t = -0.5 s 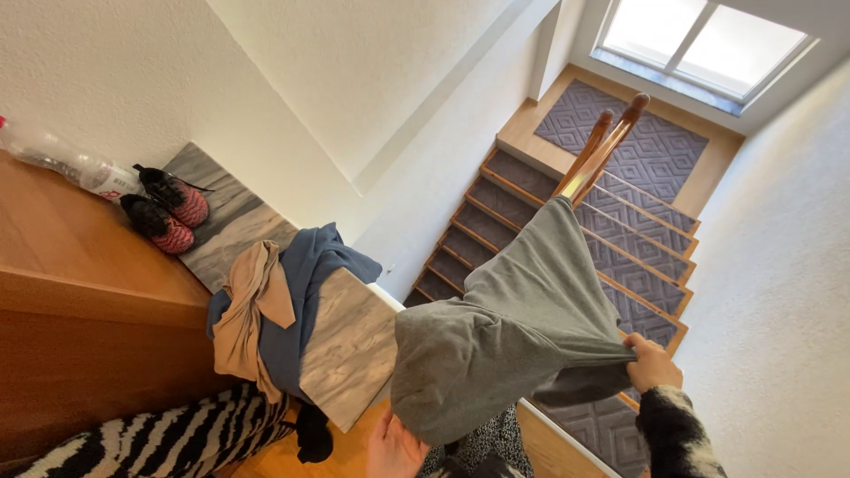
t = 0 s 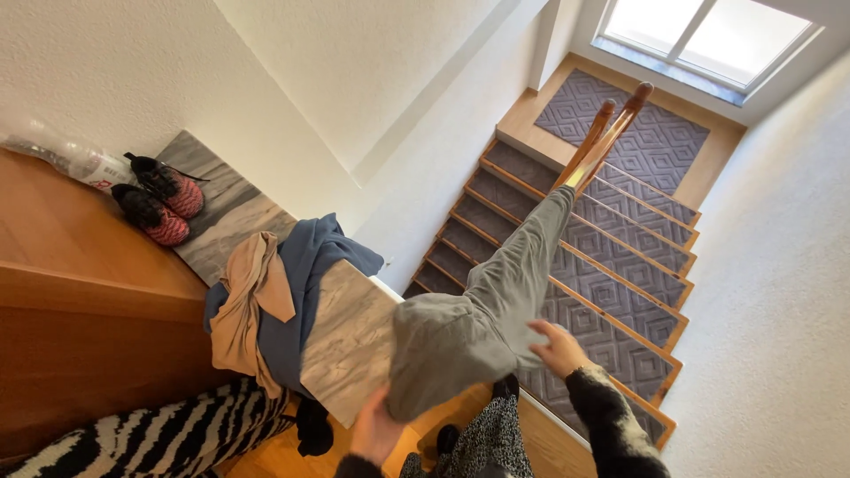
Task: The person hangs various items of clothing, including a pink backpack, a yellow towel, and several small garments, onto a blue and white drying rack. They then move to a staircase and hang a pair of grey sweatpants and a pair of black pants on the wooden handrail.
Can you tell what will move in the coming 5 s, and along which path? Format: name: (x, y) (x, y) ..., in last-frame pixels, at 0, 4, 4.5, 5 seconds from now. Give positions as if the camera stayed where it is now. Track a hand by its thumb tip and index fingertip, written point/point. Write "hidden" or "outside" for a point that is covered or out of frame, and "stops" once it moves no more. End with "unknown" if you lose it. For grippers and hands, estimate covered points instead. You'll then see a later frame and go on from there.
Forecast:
grey sweatpants: (481, 325) (492, 341) (489, 353) (497, 308)
right hand: (531, 349)/(530, 328) (597, 152)/(607, 147) (588, 172)/(596, 168) (574, 128)/(568, 135)

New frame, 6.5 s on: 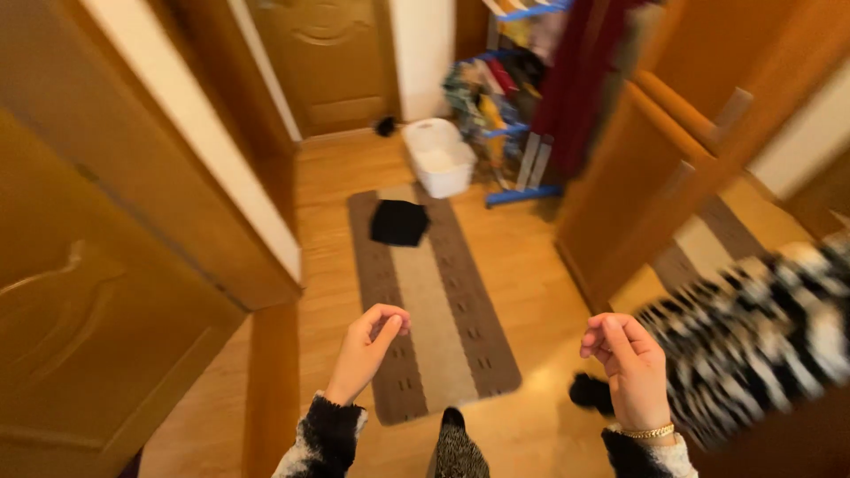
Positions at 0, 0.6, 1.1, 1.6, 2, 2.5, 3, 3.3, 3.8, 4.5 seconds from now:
black pants: (398, 223) (398, 223) (398, 223) (398, 223) (398, 223) (382, 274) (378, 246) (362, 188) (288, 151) (200, 100)
left hand: (397, 319)/(408, 323) (247, 293)/(258, 293) (248, 231)/(258, 232) (282, 222)/(286, 224) (340, 278)/(344, 277) (355, 286)/(353, 292) (359, 261)/(361, 264) (326, 227)/(324, 230) (243, 144)/(252, 152) (127, 79)/(130, 78)
right hand: (610, 323)/(592, 326) (433, 227)/(426, 232) (379, 177)/(375, 183) (364, 187)/(361, 192) (384, 224)/(383, 228) (410, 275)/(423, 281) (391, 243)/(397, 252) (362, 188)/(367, 197) (307, 148)/(320, 146) (239, 72)/(237, 87)

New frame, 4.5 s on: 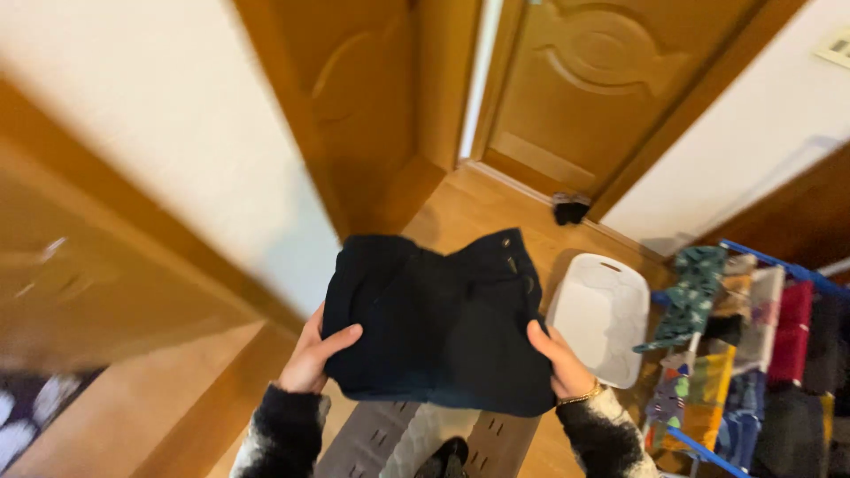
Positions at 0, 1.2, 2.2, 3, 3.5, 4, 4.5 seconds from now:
black pants: (438, 323) outside hidden hidden hidden hidden hidden
left hand: (359, 330)/(358, 291) outside unknown
right hand: (528, 328)/(504, 321) (193, 453)/(159, 461) unknown

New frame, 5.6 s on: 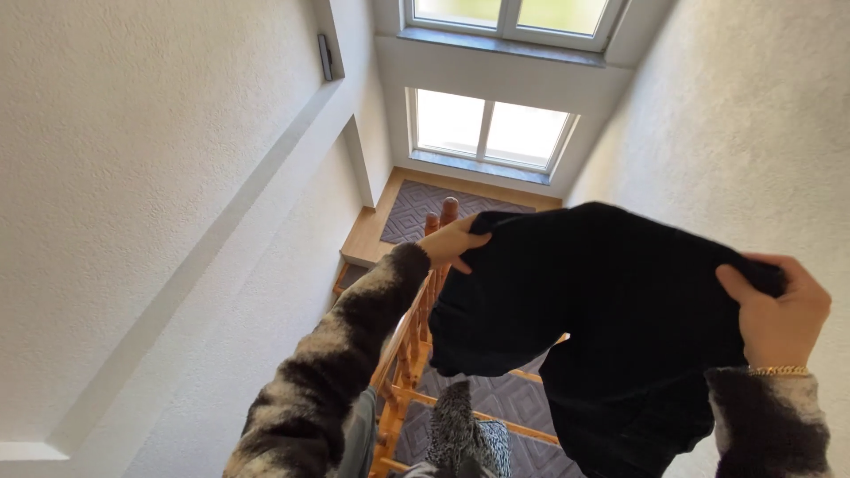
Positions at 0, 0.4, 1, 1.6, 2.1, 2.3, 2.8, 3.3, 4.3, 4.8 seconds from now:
black pants: (598, 305) (612, 237) (482, 203) (424, 311) (419, 389) (417, 395) (397, 379) (395, 388) (410, 358) (423, 311)
left hand: (493, 237)/(498, 226) (513, 140)/(510, 118) (381, 161)/(384, 145) (338, 306)/(343, 294) (318, 439)/(330, 422) (340, 452)/(336, 436) (391, 412)/(362, 415) (379, 432)/(376, 418) (390, 388)/(393, 375) (408, 338)/(406, 325)
right hand: (722, 270)/(737, 262) (743, 196)/(767, 188) (573, 217)/(588, 210) (497, 308)/(502, 299) (495, 465)/(485, 461) outside (456, 397)/(451, 396) (453, 331)/(447, 323) (457, 307)/(473, 306) (476, 268)/(483, 273)

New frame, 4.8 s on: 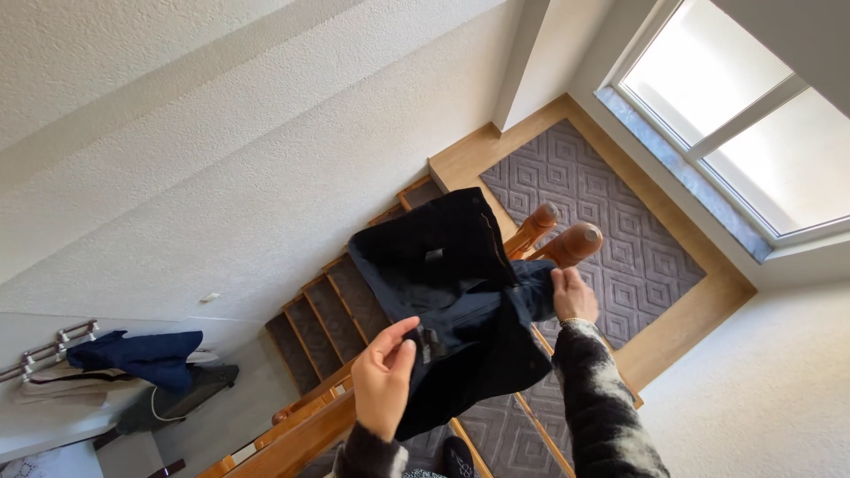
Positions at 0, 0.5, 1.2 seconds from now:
black pants: (452, 305) (455, 328) (494, 298)
left hand: (407, 347)/(415, 324) (415, 377)/(423, 360) (455, 319)/(451, 322)
right hand: (552, 275)/(556, 284) (537, 284)/(534, 288) (526, 309)/(532, 314)

